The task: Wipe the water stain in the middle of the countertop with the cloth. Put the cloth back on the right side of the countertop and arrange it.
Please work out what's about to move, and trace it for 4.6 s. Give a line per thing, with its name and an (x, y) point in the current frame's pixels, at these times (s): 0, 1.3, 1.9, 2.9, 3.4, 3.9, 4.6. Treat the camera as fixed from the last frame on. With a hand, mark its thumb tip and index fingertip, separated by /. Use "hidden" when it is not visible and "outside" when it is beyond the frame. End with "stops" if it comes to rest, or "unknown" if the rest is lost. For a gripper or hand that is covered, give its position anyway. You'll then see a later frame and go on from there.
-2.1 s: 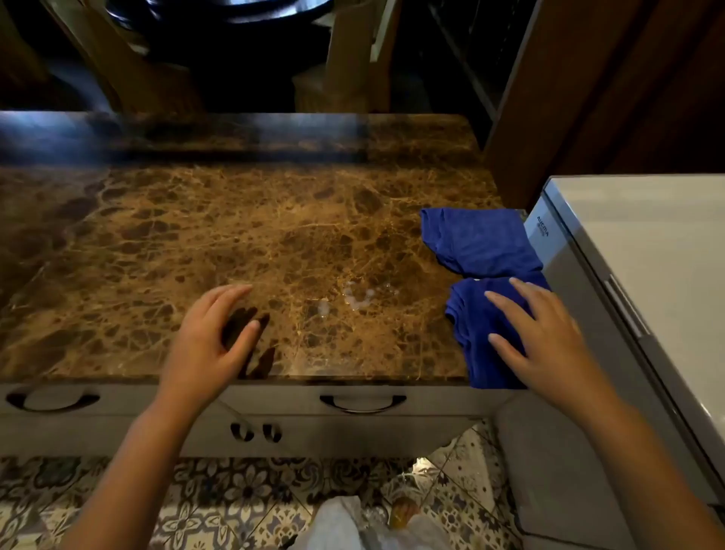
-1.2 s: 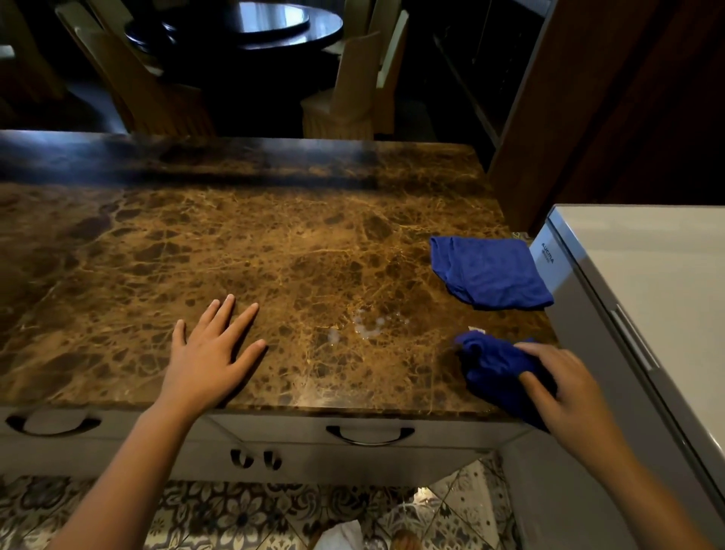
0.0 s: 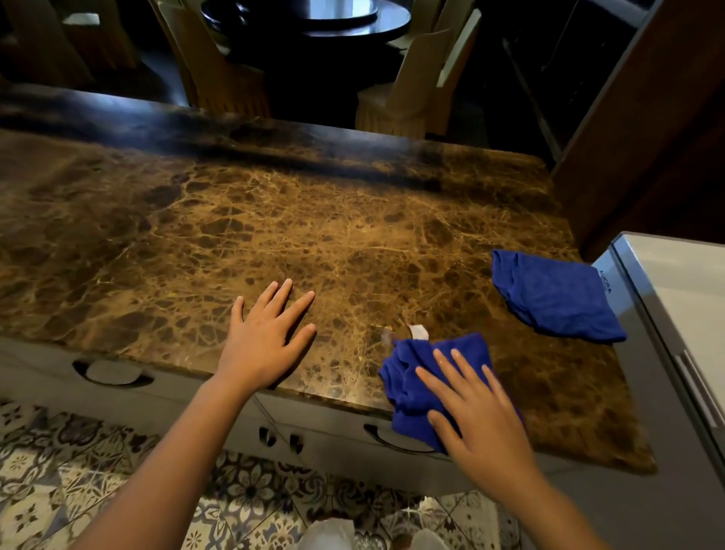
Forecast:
blue cloth with white tag: (439, 386) (388, 387) (427, 411) (582, 389) (586, 382) (587, 404) (607, 404)
left hand: (313, 322)/(312, 287) (296, 316)/(310, 288) (312, 314)/(314, 286) (430, 367)/(423, 321) (429, 367)/(422, 321) (431, 367)/(423, 322) (521, 299)/(524, 260)
right hand: (427, 408)/(416, 367) (393, 425)/(371, 385) (446, 430)/(430, 411) (591, 386)/(585, 356) (573, 417)/(573, 405) (604, 416)/(590, 375) (547, 406)/(553, 356)

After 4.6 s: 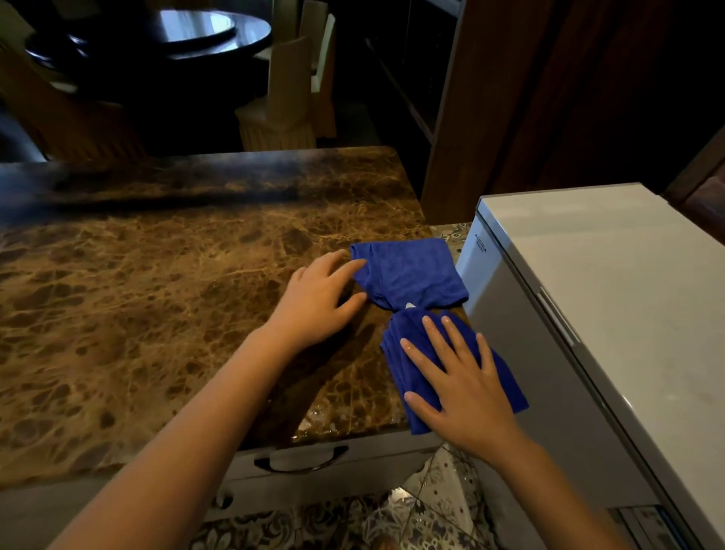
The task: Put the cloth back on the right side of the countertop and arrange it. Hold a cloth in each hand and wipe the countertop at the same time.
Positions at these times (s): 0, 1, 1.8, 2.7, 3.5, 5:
blue folded cloth: (408, 273) (356, 283) (141, 355) (147, 323) (130, 407) (210, 332)
left hand: (363, 292)/(361, 254) (351, 285)/(359, 266) (134, 338)/(149, 325) (189, 315)/(190, 283) (178, 393)/(182, 350) (252, 317)/(248, 286)
right hand: (404, 387)/(406, 337) (384, 386)/(384, 331) (350, 352)/(354, 313) (350, 351)/(356, 317) (353, 350)/(359, 317) (411, 344)/(412, 308)

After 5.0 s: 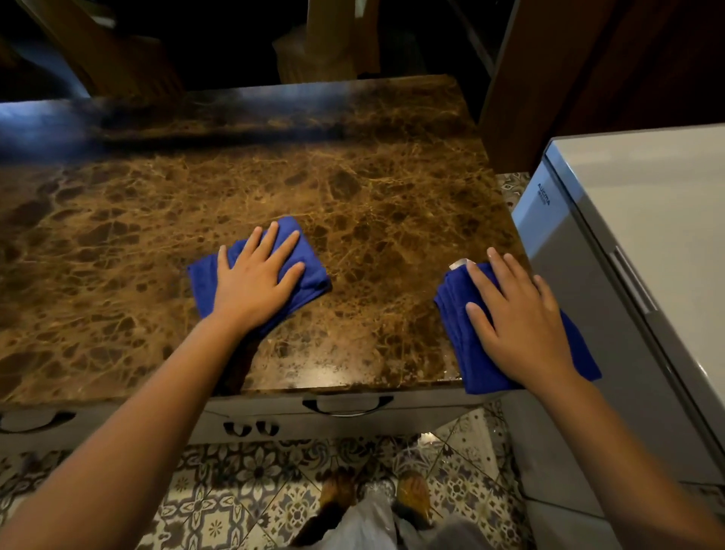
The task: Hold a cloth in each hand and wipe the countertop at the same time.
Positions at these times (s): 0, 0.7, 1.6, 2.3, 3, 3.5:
blue folded cloth: (259, 276) (388, 355) (392, 370) (367, 271) (482, 212) (459, 208)
left hand: (300, 262)/(295, 230) (441, 376)/(458, 329) (402, 408)/(434, 382) (359, 277)/(379, 234) (478, 216)/(489, 188) (497, 222)/(488, 184)

